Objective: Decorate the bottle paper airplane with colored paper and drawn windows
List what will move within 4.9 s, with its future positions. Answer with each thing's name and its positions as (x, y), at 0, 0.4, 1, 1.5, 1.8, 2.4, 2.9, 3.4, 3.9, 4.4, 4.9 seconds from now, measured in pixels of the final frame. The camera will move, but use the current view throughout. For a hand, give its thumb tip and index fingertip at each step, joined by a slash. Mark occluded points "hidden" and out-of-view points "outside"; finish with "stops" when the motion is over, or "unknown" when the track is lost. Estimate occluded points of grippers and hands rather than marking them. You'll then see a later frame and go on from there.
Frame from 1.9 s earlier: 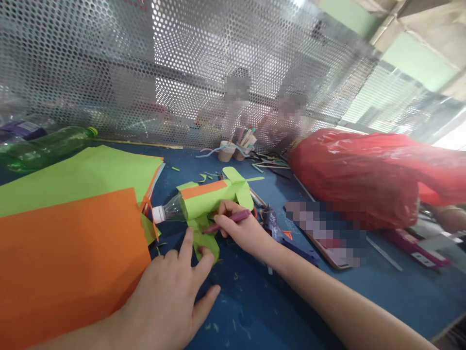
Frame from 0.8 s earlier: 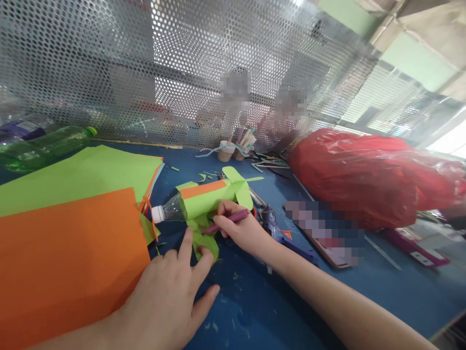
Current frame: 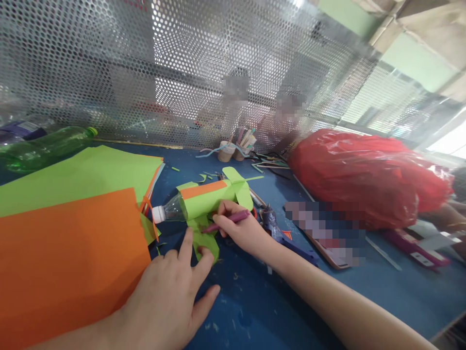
right hand: (214, 218)/(221, 222) (213, 218)/(221, 222) (214, 217)/(222, 222) (215, 215)/(223, 221) (214, 214)/(222, 219) (213, 214)/(221, 219) (220, 201)/(224, 215) (212, 216)/(222, 218) stops

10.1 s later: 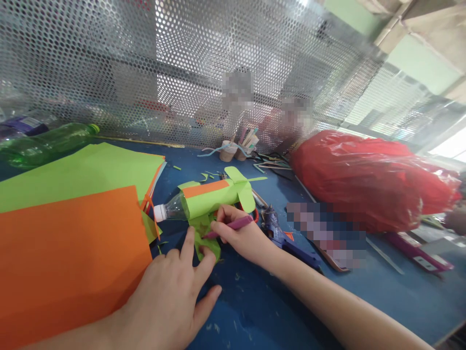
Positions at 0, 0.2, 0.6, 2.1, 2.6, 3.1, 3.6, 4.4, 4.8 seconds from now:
right hand: (211, 224)/(220, 227) (211, 224)/(221, 228) (211, 222)/(221, 225) (218, 215)/(227, 220) stops

